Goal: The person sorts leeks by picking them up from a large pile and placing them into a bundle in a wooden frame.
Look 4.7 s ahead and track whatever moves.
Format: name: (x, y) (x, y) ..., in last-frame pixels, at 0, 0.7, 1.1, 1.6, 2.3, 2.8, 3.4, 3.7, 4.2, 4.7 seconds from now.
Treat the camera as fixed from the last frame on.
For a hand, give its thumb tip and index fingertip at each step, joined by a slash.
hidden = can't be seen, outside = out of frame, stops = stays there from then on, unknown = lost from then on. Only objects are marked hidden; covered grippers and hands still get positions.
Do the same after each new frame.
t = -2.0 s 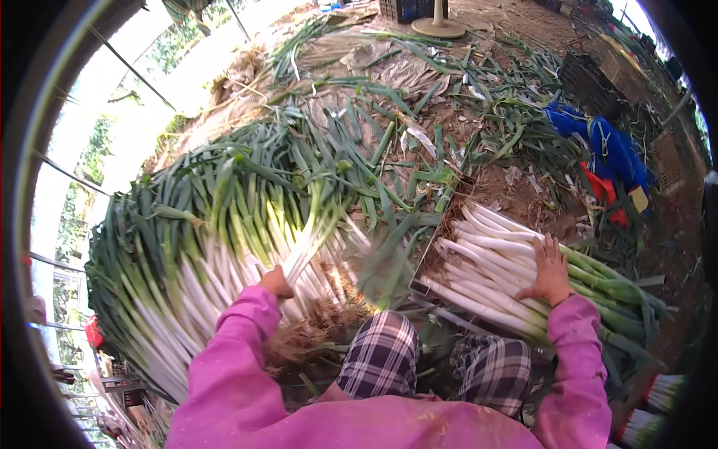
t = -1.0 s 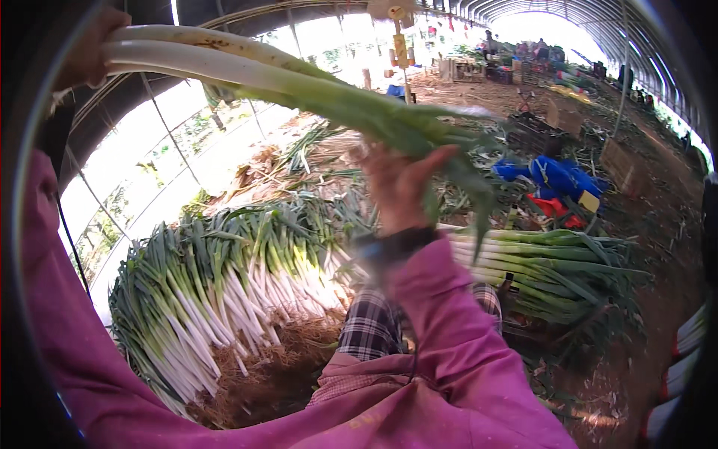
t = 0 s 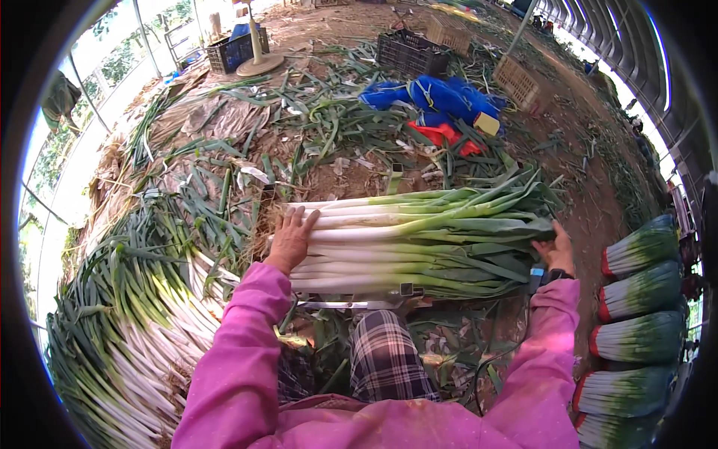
bunch of leeks: (415, 222) (392, 248) (411, 253) (400, 252) (405, 241) (380, 243) (387, 239) stops
left hand: (303, 231)/(316, 207) (352, 268)/(360, 255) (350, 261)/(354, 248) (361, 257)/(369, 244) (390, 238)/(394, 221) (344, 233)/(343, 221) (323, 233)/(315, 212) (323, 227)/(315, 209) (311, 225)/(315, 205) (351, 268)/(346, 223)
right hand: (553, 216)/(544, 219) (458, 255)/(450, 236) (447, 268)/(447, 262) (445, 279)/(447, 267) (442, 284)/(442, 262) (438, 277)/(439, 237) (439, 259)/(431, 221) (437, 266)/(433, 224) (429, 269)/(429, 226) (421, 266)/(428, 225)

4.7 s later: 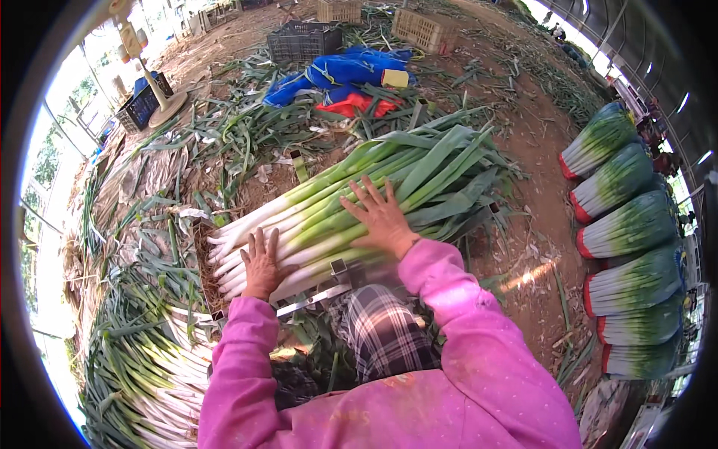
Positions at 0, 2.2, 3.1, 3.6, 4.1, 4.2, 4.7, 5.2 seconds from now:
single leek: hidden (199, 326) (191, 337) (325, 229) (340, 256) (335, 258) (337, 240) hidden
left hand: (297, 267)/(276, 227) (241, 331)/(245, 333) outside/(221, 438) (241, 288)/(240, 275) (255, 288)/(257, 288) (258, 289)/(260, 290) (233, 298)/(231, 293) (181, 422)/(172, 440)
right hand: (357, 239)/(346, 197) (353, 221)/(356, 189) (162, 215)/(155, 232) (404, 172)/(395, 152) (399, 236)/(400, 226) (385, 240)/(378, 229) (389, 237)/(380, 227) (397, 211)/(389, 189)

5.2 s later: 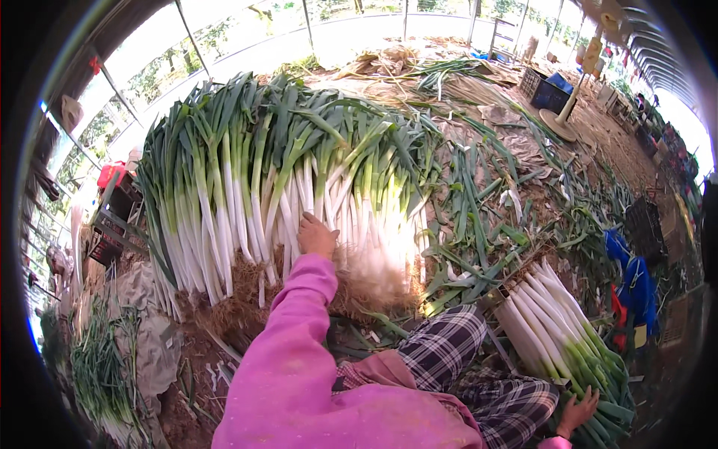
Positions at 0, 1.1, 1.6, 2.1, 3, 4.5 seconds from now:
single leek: (310, 185) (485, 197) (606, 310) (544, 366) (552, 370) hidden
left hand: (336, 226)/(304, 210) (502, 226)/(506, 212) (567, 323)/(590, 311) (533, 339)/(542, 341) (523, 322)/(525, 311) (578, 320)/(589, 318)
right hand: (577, 397)/(592, 386) (589, 376)/(602, 365) (565, 402)/(576, 391) (573, 411)/(580, 405) (563, 407)/(573, 394) (562, 399)/(572, 393)

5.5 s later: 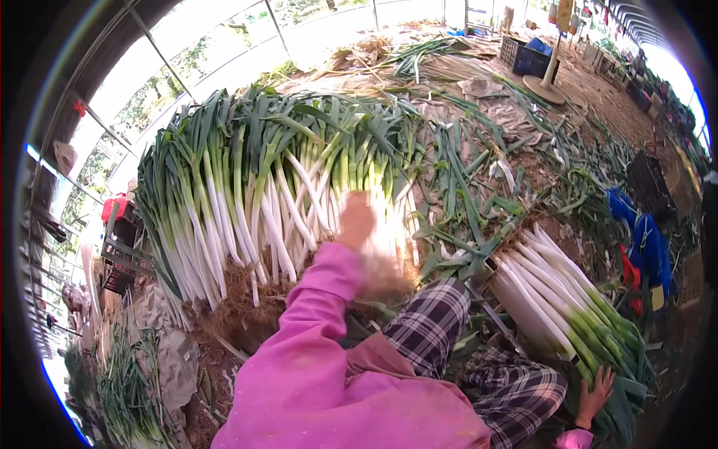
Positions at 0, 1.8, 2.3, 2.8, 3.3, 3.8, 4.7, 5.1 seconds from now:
bunch of leeks: hidden (372, 203) (511, 284) (616, 331) (588, 316) (598, 314) stops
left hand: (389, 208)/(391, 199) (367, 236)/(371, 222) (368, 366)/(405, 318) (569, 276)/(583, 273) (522, 259)/(532, 247) (588, 297)/(598, 293) (549, 285)/(550, 274) (553, 305)/(560, 282)
right hand: (589, 393)/(605, 375) (601, 363)/(617, 349) (574, 244)/(541, 214) (657, 399)/(659, 383) (644, 410)/(636, 411) (626, 374)/(639, 360) (595, 355)/(602, 340) (583, 349)/(597, 333)

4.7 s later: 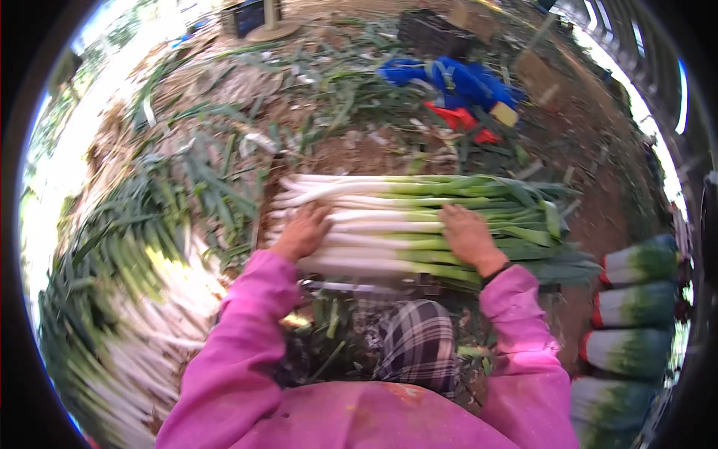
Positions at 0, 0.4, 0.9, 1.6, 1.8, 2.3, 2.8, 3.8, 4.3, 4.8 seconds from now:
single leek: hidden hidden hidden (137, 318) (132, 273) (270, 108) (401, 199) hidden hidden hidden
broken leek: hidden hidden hidden hidden hidden hidden hidden hidden (141, 278) (170, 214)
left hand: (330, 220)/(326, 207) (352, 233)/(342, 204) (363, 233)/(354, 212) (165, 316)/(162, 324) (154, 260)/(157, 262) (305, 156)/(304, 140) (353, 202)/(371, 188) (171, 285)/(155, 281) (155, 289)/(146, 291) (175, 213)/(177, 210)
right hand: (446, 229)/(440, 209) (426, 236)/(429, 207) (444, 247)/(444, 205) (450, 234)/(452, 191) (451, 238)/(456, 194) (432, 241)/(443, 200) (438, 253)/(445, 221) unknown

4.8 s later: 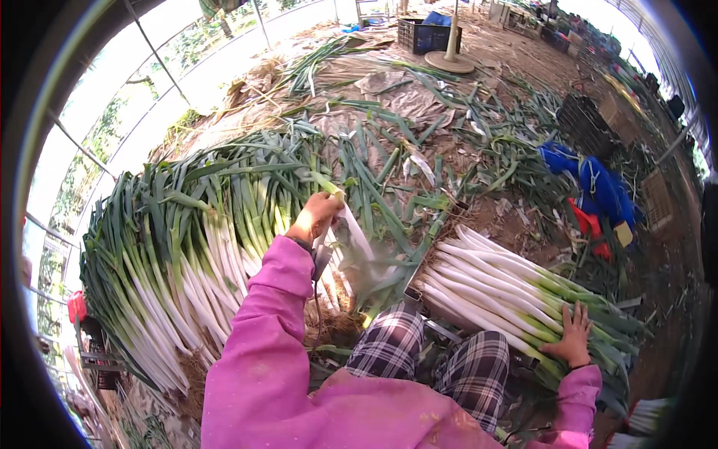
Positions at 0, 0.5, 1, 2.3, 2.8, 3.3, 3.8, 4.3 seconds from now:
broken leek: (335, 198) (351, 221) (503, 242) (475, 265) (462, 321) hidden hidden hidden
left hand: (342, 200)/(344, 198) (351, 238)/(346, 228) (358, 335)/(364, 312) (432, 153)/(417, 111) (357, 221)/(359, 217) (332, 285)/(333, 289) (285, 336)/(283, 333) (252, 292)/(232, 287)
right hand: (542, 350)/(567, 302) (514, 279)/(523, 259) (497, 211)/(493, 212) (454, 284)/(461, 255) (458, 305)/(449, 294) (689, 334)/(688, 318) (598, 313)/(602, 295) (589, 370)/(604, 354)

